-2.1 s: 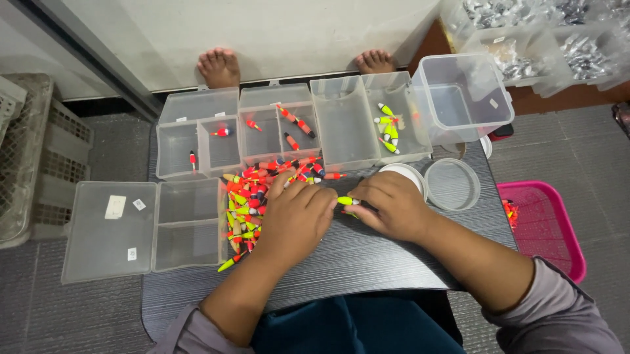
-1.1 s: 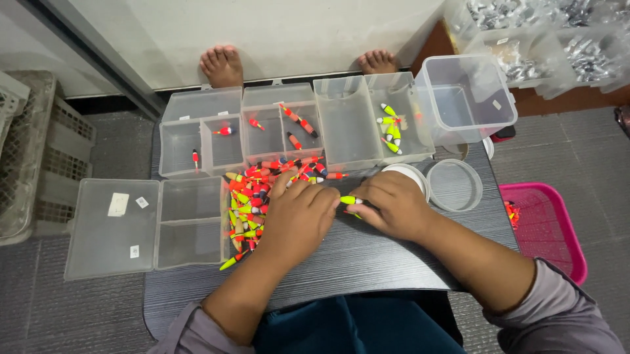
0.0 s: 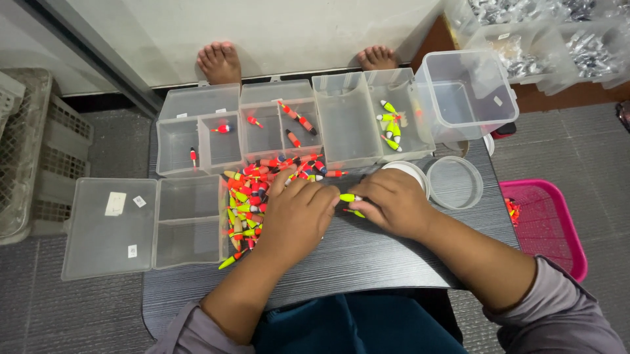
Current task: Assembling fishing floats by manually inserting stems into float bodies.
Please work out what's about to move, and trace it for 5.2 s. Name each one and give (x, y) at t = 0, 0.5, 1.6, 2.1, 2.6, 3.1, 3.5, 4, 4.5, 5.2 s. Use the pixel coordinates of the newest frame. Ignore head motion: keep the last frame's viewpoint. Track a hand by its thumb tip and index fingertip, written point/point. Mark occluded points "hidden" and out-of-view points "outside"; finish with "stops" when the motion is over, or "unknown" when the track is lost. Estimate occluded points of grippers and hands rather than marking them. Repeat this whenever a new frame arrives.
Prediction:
left hand: (339, 199)/(336, 192) (339, 201)/(338, 194) (327, 207)/(327, 193) (333, 207)/(330, 192) (325, 194)/(324, 186) (331, 198)/(331, 193) stops

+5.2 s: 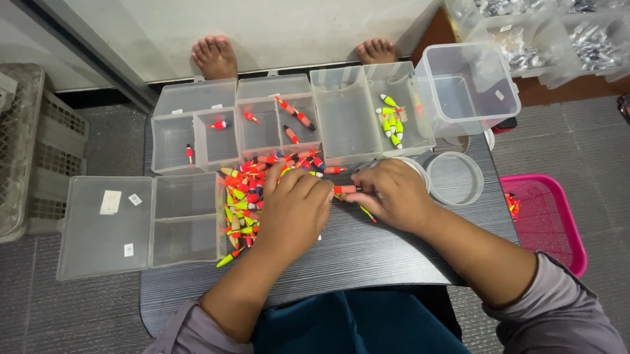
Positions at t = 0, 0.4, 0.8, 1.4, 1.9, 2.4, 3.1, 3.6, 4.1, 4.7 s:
orange float with black end: (345, 190) (346, 190) (344, 189) (347, 190) (346, 192) (300, 157) (286, 136) stops
left hand: (332, 194)/(331, 186) (334, 195)/(332, 188) (333, 195)/(331, 188) (331, 197)/(332, 187) (334, 196)/(331, 191) (288, 168)/(300, 169) (321, 187)/(327, 169) (328, 194)/(328, 185) (330, 195)/(330, 186) (333, 193)/(330, 188)
right hand: (349, 196)/(354, 178) (348, 196)/(354, 180) (350, 192)/(353, 180) (351, 195)/(353, 181) (350, 194)/(353, 181) (354, 195)/(352, 180) (344, 198)/(348, 188) (348, 191)/(351, 183) stops

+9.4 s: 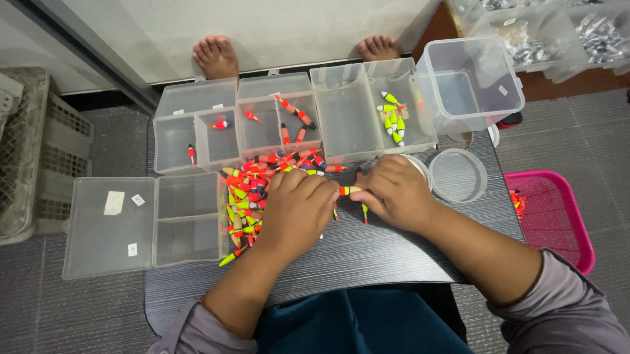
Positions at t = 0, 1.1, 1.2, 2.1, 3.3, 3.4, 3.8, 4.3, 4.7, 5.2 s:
tan float with yellow and red bands: (349, 191) (439, 130) stops
orange float with black end: hidden (360, 183) (360, 187) (348, 192) stops
yellow float with red stem: (365, 208) (365, 208) (365, 208) (368, 219) stops
left hand: (338, 194)/(336, 188) (334, 193)/(336, 174) (334, 194)/(337, 177) (336, 199)/(336, 188) stops
right hand: (351, 194)/(355, 180) (374, 175)/(372, 168) (363, 182)/(363, 178) (346, 195)/(346, 183) (352, 192)/(354, 179) stops

